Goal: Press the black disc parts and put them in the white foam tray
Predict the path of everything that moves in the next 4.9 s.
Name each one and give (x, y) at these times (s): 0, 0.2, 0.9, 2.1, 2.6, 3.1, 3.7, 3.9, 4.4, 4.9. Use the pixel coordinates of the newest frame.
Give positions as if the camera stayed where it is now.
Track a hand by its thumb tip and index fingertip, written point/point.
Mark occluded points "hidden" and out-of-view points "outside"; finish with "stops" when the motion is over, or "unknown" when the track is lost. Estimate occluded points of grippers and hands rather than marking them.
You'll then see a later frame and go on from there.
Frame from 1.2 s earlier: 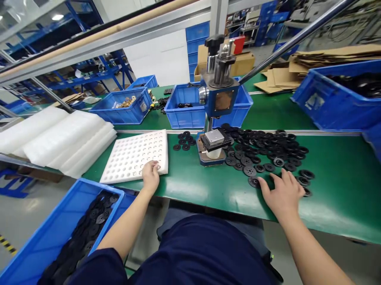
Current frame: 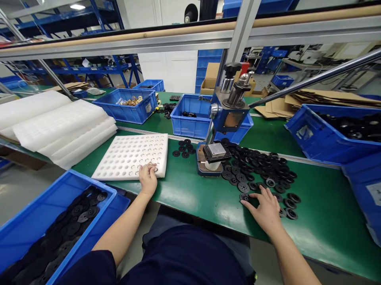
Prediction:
small metal cylinder with shaft: (154, 168) (146, 166) (209, 199) (195, 188) hidden hidden hidden hidden hidden hidden
flat black perforated disc: (244, 198) (243, 200) (224, 197) (198, 184) (196, 186) (197, 187) (205, 180) (204, 182) (202, 183) (203, 186)
black ring-shaped hub disc: hidden hidden hidden hidden hidden (243, 181) (248, 180) (245, 181) (217, 194) (217, 189)
left hand: (152, 168)/(155, 169) (143, 164)/(145, 165) (213, 204)/(213, 198) (202, 186)/(199, 185) (199, 188)/(199, 187) (201, 190)/(199, 188) (206, 185)/(204, 185) (205, 188)/(203, 189) (203, 188)/(201, 191) (203, 188)/(204, 189)
right hand: (240, 198)/(248, 197) (241, 199)/(248, 197) (223, 198)/(219, 192) (205, 173)/(220, 161) (203, 174)/(219, 162) (247, 181)/(248, 178) (248, 179)/(246, 180) (244, 181)/(245, 182) (214, 198)/(218, 187) (212, 191)/(217, 184)

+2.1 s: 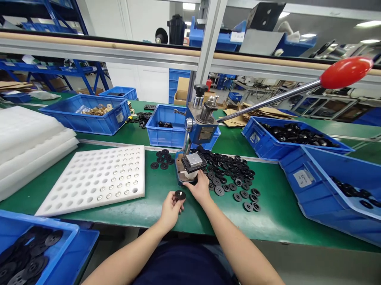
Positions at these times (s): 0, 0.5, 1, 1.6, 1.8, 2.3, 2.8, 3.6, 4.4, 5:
flat black perforated disc: (179, 196) (178, 198) (179, 199) (186, 190) (185, 192) (183, 194) stops
black ring-shaped hub disc: hidden hidden (219, 184) (222, 183) (220, 185) (198, 202) (198, 197) (187, 199) stops
left hand: (184, 197)/(181, 196) (181, 199)/(180, 198) (183, 201)/(181, 199) (188, 195)/(185, 195) (187, 198)/(185, 199) (185, 198)/(183, 201) (185, 199)/(186, 199) stops
right hand: (185, 182)/(197, 168) (183, 183)/(197, 169) (221, 183)/(222, 181) (222, 182)/(220, 183) (219, 184)/(220, 185) (195, 206)/(198, 194) (194, 200)/(197, 192) (184, 202)/(187, 193) stops

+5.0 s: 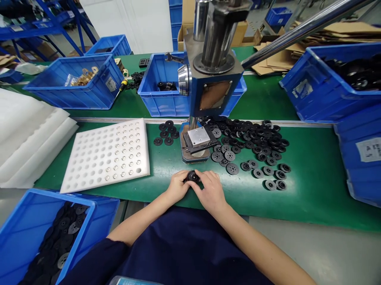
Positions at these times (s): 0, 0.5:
flat black perforated disc: (191, 177) (184, 160)
black ring-shaped hub disc: (193, 176) (189, 160)
left hand: (193, 178)/(196, 176) (182, 164)/(179, 160)
right hand: (189, 180)/(192, 171) (209, 176)/(207, 172)

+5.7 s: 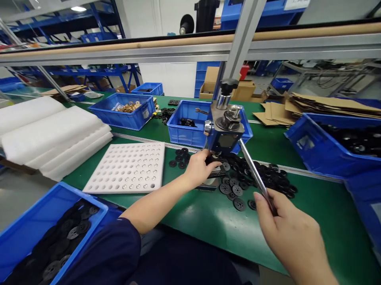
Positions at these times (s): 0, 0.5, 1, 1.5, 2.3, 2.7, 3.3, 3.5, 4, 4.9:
flat black perforated disc: hidden hidden (208, 199) (206, 214) (206, 212) stops
black ring-shaped hub disc: (211, 159) (210, 160) (210, 199) (206, 214) (206, 212) (206, 212) stops
press lever with red knob: (257, 177) (254, 177) (265, 121) stops
left hand: (221, 163)/(215, 158) (219, 162)/(213, 159) (206, 200)/(203, 193) (205, 216)/(208, 212) (203, 214)/(208, 212) (202, 215)/(207, 212) (198, 208)/(208, 206) stops

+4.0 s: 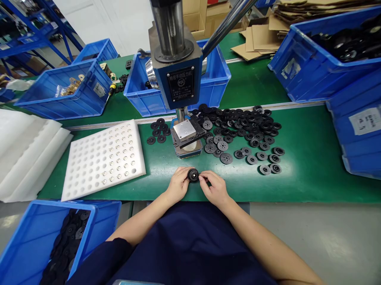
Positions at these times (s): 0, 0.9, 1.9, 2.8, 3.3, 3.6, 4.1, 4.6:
flat black perforated disc: (193, 176) (194, 176) (193, 175) (143, 111) hidden hidden hidden hidden
black ring-shaped hub disc: (193, 175) (194, 175) (194, 174) (144, 108) (160, 122) stops
small metal cylinder with shaft: (127, 173) (127, 173) (127, 173) hidden hidden hidden hidden (127, 162)
left hand: (190, 176)/(197, 171) (190, 176)/(197, 172) (190, 175)/(198, 172) (148, 110)/(147, 114) (158, 123)/(150, 111) (142, 159)/(141, 154) (139, 161)/(136, 159) (131, 159)/(133, 158)

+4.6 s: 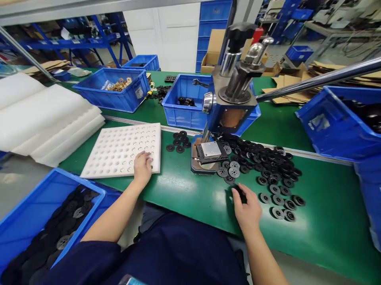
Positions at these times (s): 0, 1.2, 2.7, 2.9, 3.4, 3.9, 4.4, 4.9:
small metal cylinder with shaft: (146, 161) (202, 192) (198, 188) hidden hidden hidden hidden hidden
flat black perforated disc: (240, 192) (223, 196) (203, 188) stops
black ring-shaped hub disc: hidden (260, 180) (251, 181) (232, 190) (220, 195) (224, 195) (224, 197) (225, 199)
left hand: (149, 159)/(151, 159) (206, 195)/(209, 189) (202, 191)/(202, 189) stops
right hand: (234, 189)/(235, 184) (218, 196)/(226, 195) (242, 187)/(248, 181) (230, 192)/(230, 189) (216, 194)/(218, 187) (219, 193)/(221, 191) (222, 197)/(218, 184) (218, 197)/(225, 192)

